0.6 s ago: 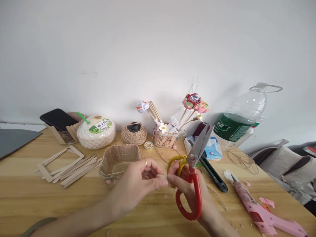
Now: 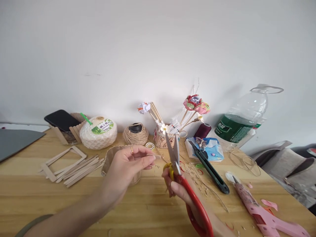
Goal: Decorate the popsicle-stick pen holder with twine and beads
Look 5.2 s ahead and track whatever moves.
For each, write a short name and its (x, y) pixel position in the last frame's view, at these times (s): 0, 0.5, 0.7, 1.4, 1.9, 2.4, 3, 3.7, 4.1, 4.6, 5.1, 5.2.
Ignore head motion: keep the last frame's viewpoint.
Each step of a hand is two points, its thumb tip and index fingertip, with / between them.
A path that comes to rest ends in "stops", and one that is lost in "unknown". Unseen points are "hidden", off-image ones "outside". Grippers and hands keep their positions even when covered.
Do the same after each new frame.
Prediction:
red and yellow scissors: (178, 175) (171, 183) (171, 183) (172, 183) (172, 184) (171, 185) stops
small piece of popsicle stick: (158, 157) (158, 158) (158, 159) (158, 159) (157, 160) (157, 162) (156, 163) (154, 163) (154, 164) (157, 165) (155, 165) (155, 165)
left hand: (157, 156)/(154, 156) (158, 156)/(154, 158) (159, 158)/(155, 160) (158, 157)/(155, 160) (156, 158)/(153, 159) (157, 160)/(154, 162) (156, 162)/(152, 162) (154, 162)/(151, 163) (153, 163)/(151, 163) (158, 164)/(154, 167) (155, 165)/(153, 166) (155, 165)/(152, 165)
right hand: (168, 182)/(164, 178) (163, 194)/(158, 187) (163, 194)/(159, 187) (163, 193)/(165, 193) (162, 193)/(171, 195) (161, 196)/(163, 192) (162, 196)/(165, 194) (160, 195)/(168, 197) (159, 196)/(166, 196) (164, 200)/(160, 184) (158, 195)/(167, 196) (158, 196)/(168, 197)

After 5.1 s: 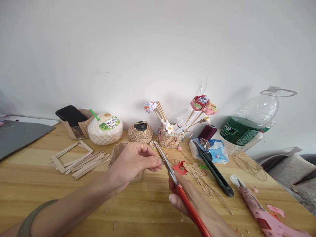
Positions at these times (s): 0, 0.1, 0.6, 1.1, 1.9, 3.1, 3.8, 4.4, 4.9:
red and yellow scissors: (177, 185) (177, 185) (177, 185) (183, 178) (177, 180) (178, 181) (177, 181) (177, 185) (178, 186)
small piece of popsicle stick: (163, 162) (162, 162) (161, 161) (163, 149) (164, 155) (164, 158) (163, 159) (164, 164) (164, 163)
left hand: (163, 162)/(160, 163) (162, 162)/(160, 162) (161, 160)/(158, 161) (162, 149)/(161, 150) (164, 154)/(163, 157) (164, 159)/(164, 160) (164, 158)/(163, 161) (165, 165)/(166, 168) (163, 165)/(164, 168)
right hand: (165, 191)/(172, 194) (165, 192)/(173, 194) (162, 189)/(176, 194) (178, 184)/(170, 184) (168, 186)/(168, 185) (162, 188)/(174, 191) (163, 187)/(173, 191) (167, 194)/(170, 193) (163, 191)/(173, 193)

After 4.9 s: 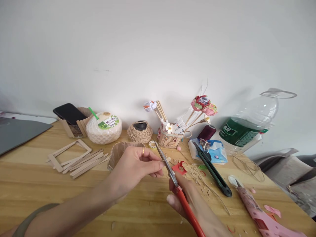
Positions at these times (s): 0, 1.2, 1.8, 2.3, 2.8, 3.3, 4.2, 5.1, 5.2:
red and yellow scissors: (177, 186) hidden hidden (178, 211) (176, 209) (208, 197) (216, 203) stops
small piece of popsicle stick: (164, 164) (170, 196) (165, 193) (163, 197) (163, 196) hidden hidden hidden hidden
left hand: (163, 165)/(164, 168) (172, 194)/(170, 199) (164, 193)/(164, 196) (163, 197)/(162, 198) (163, 197)/(163, 199) (174, 195)/(179, 191) (153, 142)/(154, 139) (154, 143)/(153, 141) (154, 140)/(154, 139)

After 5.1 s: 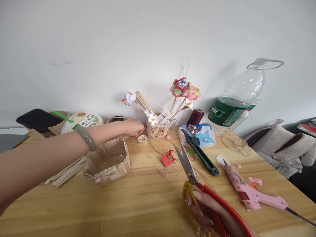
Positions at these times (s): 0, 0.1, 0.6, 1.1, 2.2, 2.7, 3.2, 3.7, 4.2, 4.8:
red and yellow scissors: (197, 185) (198, 187) (181, 190) (171, 176) (170, 183) (167, 181) (160, 198) (158, 200) (162, 204) (167, 211)
small piece of popsicle stick: hidden hidden (146, 153) (144, 189) (147, 187) (144, 174) (139, 166) (137, 168) (138, 172) (143, 178)
left hand: (141, 136)/(141, 134) (141, 133)/(141, 133) (143, 151)/(146, 150) (137, 194)/(144, 193) (141, 181)/(143, 184) (141, 172)/(142, 177) (139, 165)/(140, 168) (137, 167)/(137, 172) (139, 172)/(138, 178) (145, 176)/(144, 181)
right hand: (190, 189)/(192, 207) (190, 192)/(192, 209) (169, 193)/(175, 213) (143, 189)/(150, 186) (142, 190)/(155, 187) (149, 194)/(157, 192) (141, 218)/(152, 203) (138, 222)/(151, 204) (142, 224)/(161, 216) (148, 229)/(173, 226)

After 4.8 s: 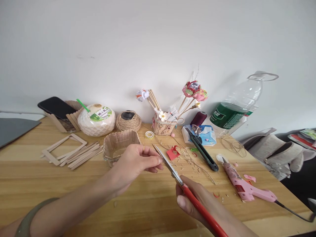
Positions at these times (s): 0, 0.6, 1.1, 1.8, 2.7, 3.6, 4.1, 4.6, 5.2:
red and yellow scissors: (183, 186) (184, 188) (184, 188) (181, 191) (178, 191) (177, 189) (176, 189) stops
left hand: (164, 158)/(163, 162) (164, 160)/(164, 164) (159, 160)/(160, 163) (160, 163)/(160, 168) (159, 160)/(159, 164) (159, 160)/(158, 162) (157, 157)/(157, 160) stops
right hand: (172, 195)/(185, 201) (183, 182)/(177, 217) (183, 182)/(173, 218) (182, 182)/(174, 223) (171, 198)/(172, 208) (167, 197)/(172, 200) (169, 199)/(168, 202) (168, 199)/(168, 203) (166, 196)/(175, 203)

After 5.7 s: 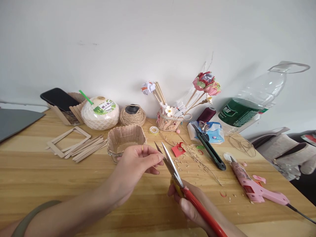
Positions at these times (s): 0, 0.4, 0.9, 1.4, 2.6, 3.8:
red and yellow scissors: (183, 188) (183, 188) (183, 187) (183, 188) (183, 187) (192, 183)
right hand: (179, 200)/(174, 203) (175, 197)/(175, 201) (176, 199)/(173, 200) (177, 201)/(177, 204) (170, 197)/(184, 203) (184, 190)/(186, 205)

